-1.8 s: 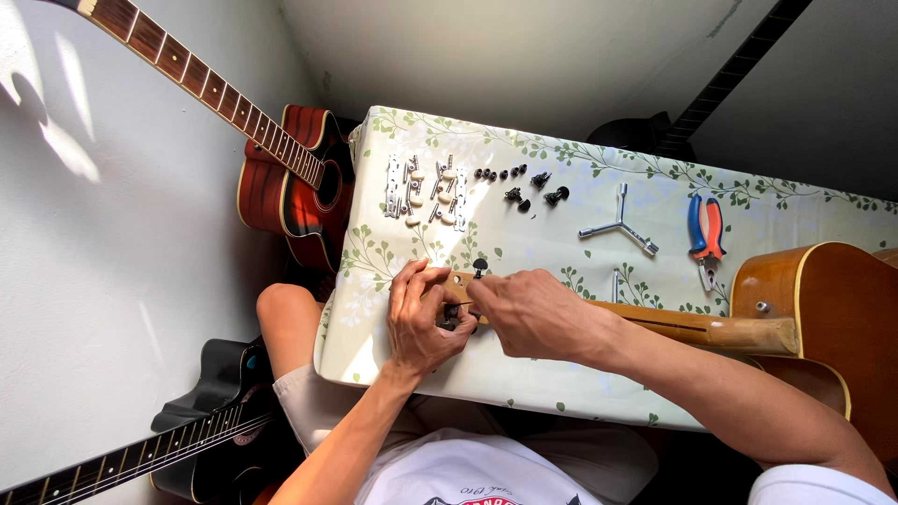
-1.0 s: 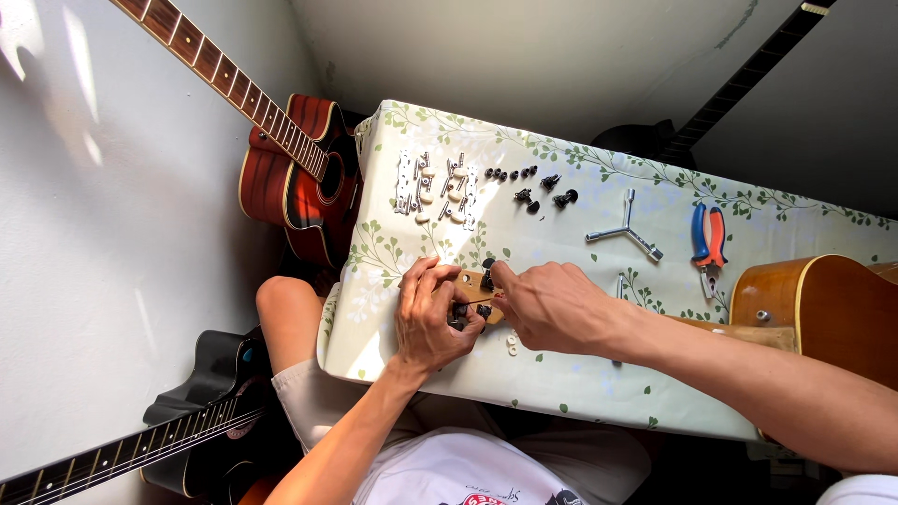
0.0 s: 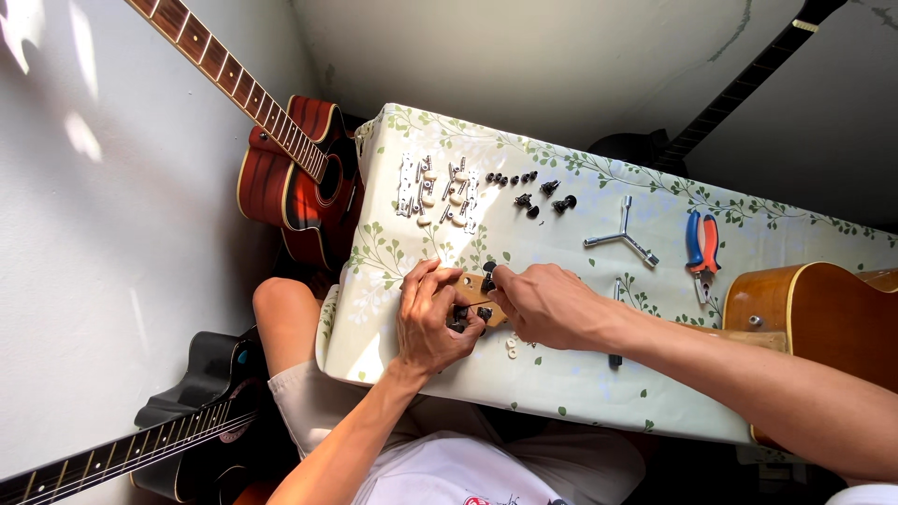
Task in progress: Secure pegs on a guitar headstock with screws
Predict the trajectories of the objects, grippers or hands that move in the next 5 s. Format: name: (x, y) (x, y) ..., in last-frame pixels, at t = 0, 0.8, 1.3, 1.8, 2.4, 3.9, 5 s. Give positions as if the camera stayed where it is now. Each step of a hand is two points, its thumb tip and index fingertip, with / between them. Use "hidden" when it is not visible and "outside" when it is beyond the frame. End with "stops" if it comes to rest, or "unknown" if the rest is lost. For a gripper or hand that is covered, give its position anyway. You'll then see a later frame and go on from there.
left hand: (466, 314)/(463, 308) (466, 312)/(463, 307) (466, 311)/(463, 306) (462, 309)/(415, 255) (465, 313)/(408, 265) (474, 306)/(444, 281) (476, 312)/(445, 287)
right hand: (506, 297)/(511, 303) (512, 304)/(511, 294) (508, 314)/(514, 304) (517, 316)/(503, 312) (515, 305)/(510, 298) (502, 307)/(511, 314) (513, 318)/(506, 313)

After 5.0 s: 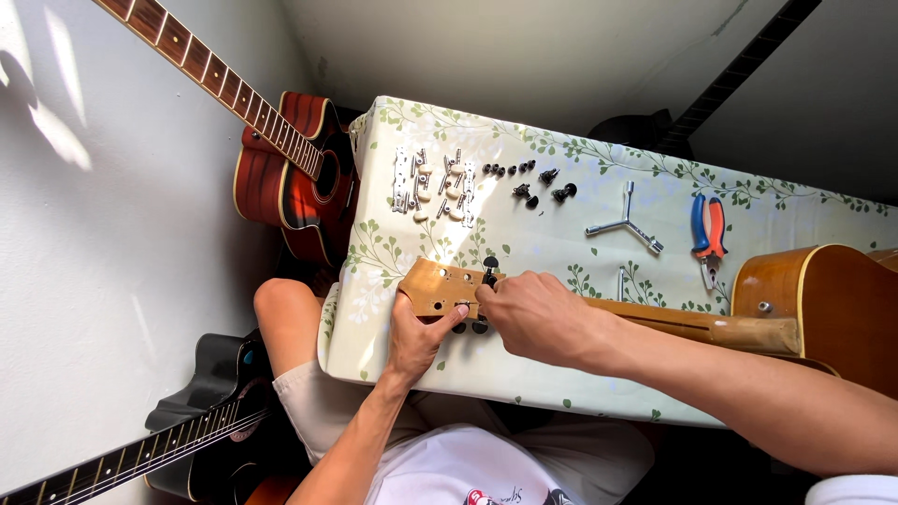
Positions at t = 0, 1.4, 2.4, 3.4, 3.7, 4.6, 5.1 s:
small red-handled screwdriver: (474, 304) (472, 300) (597, 342) (612, 342) (610, 341) (525, 363) (391, 334)
black tuning peg: (526, 195) (526, 195) (526, 195) (526, 195) (529, 195) (503, 357) (456, 317)
left hand: (475, 306)/(444, 282) (467, 308)/(437, 279) (439, 296)/(424, 284) (527, 197)/(527, 172) (525, 192)/(524, 184) (489, 345)/(493, 329) (403, 331)/(399, 317)
right hand: (512, 311)/(506, 306) (518, 332)/(498, 306) (615, 359)/(605, 338) (602, 360)/(611, 359) (599, 360)/(608, 360) (491, 378)/(508, 325) (446, 337)/(460, 302)

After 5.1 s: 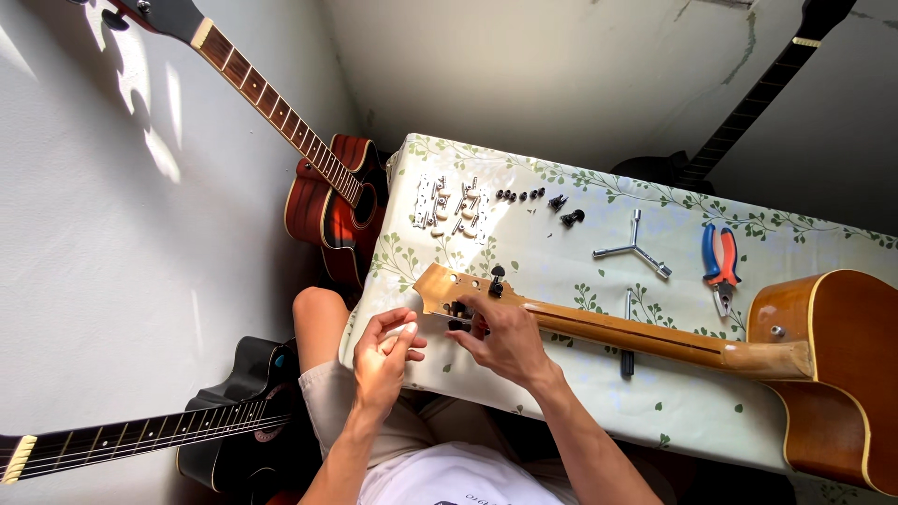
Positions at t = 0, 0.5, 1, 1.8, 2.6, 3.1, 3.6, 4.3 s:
small red-handled screwdriver: (400, 330) (437, 318) (559, 245) (539, 241) (515, 318) (512, 324) (511, 325) (480, 318)
tiny silver screw: (550, 236) (550, 236) (546, 239) (541, 245) (495, 309) (500, 316) (505, 318) (460, 314)
left hand: (410, 327)/(409, 317) (441, 310)/(430, 296) (442, 302)/(418, 281) (419, 308)/(419, 299) (491, 318)/(498, 323) (496, 319)/(503, 324) (503, 324)/(507, 327) (460, 326)/(459, 326)
right hand: (449, 334)/(463, 303) (446, 336)/(448, 303) (558, 256)/(554, 253) (547, 252)/(550, 253) (540, 351)/(525, 316) (533, 360)/(517, 328) (540, 363)/(523, 324) (529, 337)/(493, 300)

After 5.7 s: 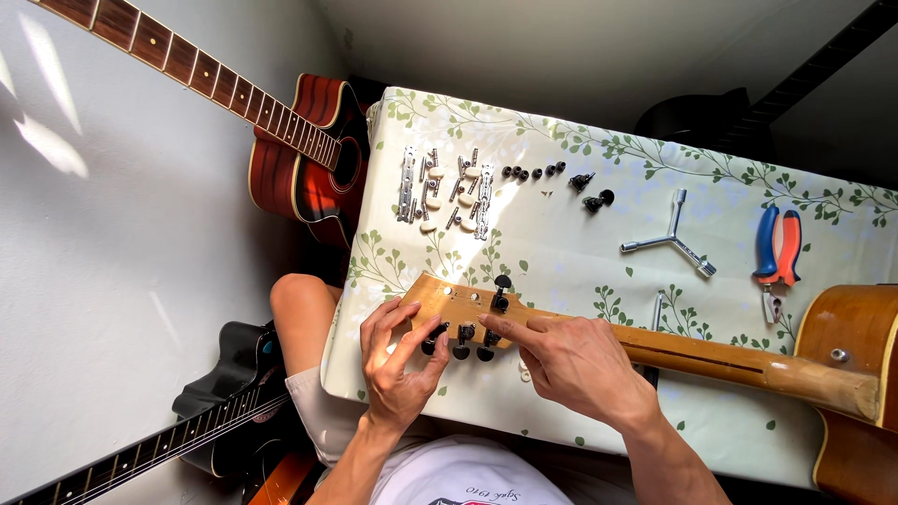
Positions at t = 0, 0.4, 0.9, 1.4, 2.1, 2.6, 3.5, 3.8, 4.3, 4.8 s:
small red-handled screwdriver: (474, 321) (467, 323) (457, 324) (447, 325) (520, 336) (514, 330) (466, 325) (440, 325) stops
right hand: (531, 346)/(485, 318) (528, 349)/(482, 322) (504, 337)/(465, 320) (505, 329)/(462, 325) (568, 361)/(528, 338) (561, 351)/(520, 330) (521, 341)/(478, 324) (487, 335)/(474, 341) (486, 337)/(475, 344) (476, 334)/(486, 345)

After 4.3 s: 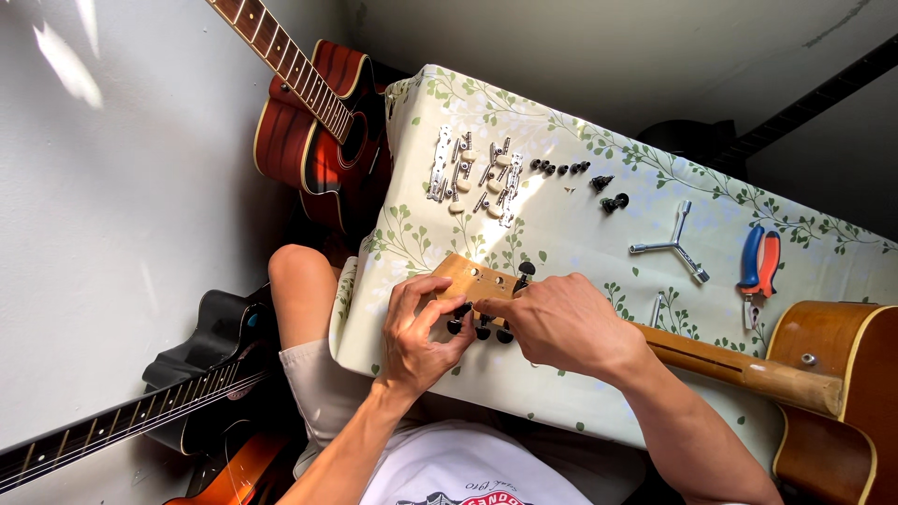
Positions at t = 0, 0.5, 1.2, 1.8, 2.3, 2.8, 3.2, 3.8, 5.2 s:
small red-handled screwdriver: (473, 307) (474, 303) (483, 306) (493, 309) stops
left hand: (466, 310)/(463, 301) (467, 311)/(464, 300) (467, 308)/(459, 317) (468, 308)/(468, 309) (473, 312)/(469, 309) (470, 311)/(467, 308) (469, 312)/(466, 310) (469, 311)/(466, 310) (465, 313)/(444, 264)
right hand: (524, 316)/(508, 323) (514, 313)/(521, 325) (519, 326)/(503, 315) (519, 316)/(510, 311) (501, 319)/(534, 316) (514, 320)/(534, 315) (522, 314)/(530, 310) (516, 331)/(531, 315) (519, 317)/(533, 316)

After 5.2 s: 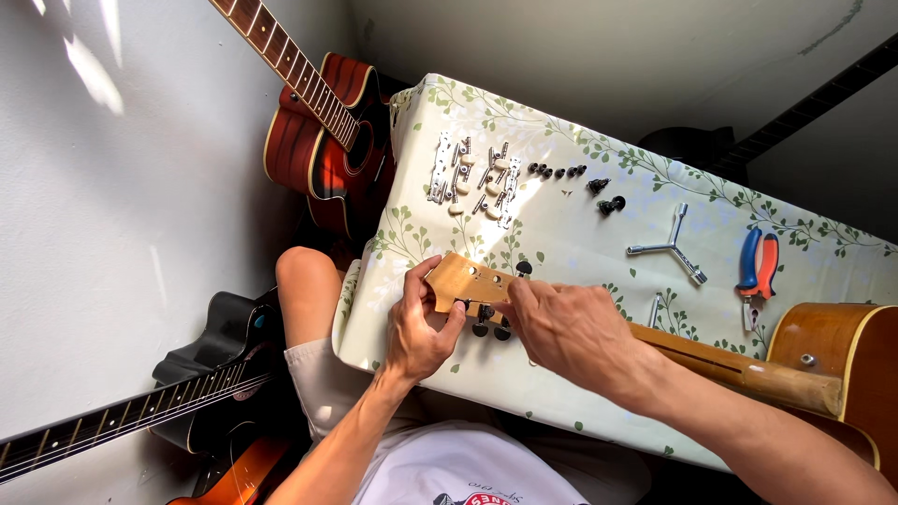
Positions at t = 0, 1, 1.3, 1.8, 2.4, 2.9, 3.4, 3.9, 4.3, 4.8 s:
right hand: (512, 309)/(526, 308) (511, 306)/(510, 302) (528, 305)/(519, 300) (514, 309)/(515, 303) (519, 319)/(515, 313) (523, 323)/(503, 308) (538, 322)/(517, 304) (525, 320)/(518, 309) (526, 314)/(519, 300) (521, 322)/(508, 310)

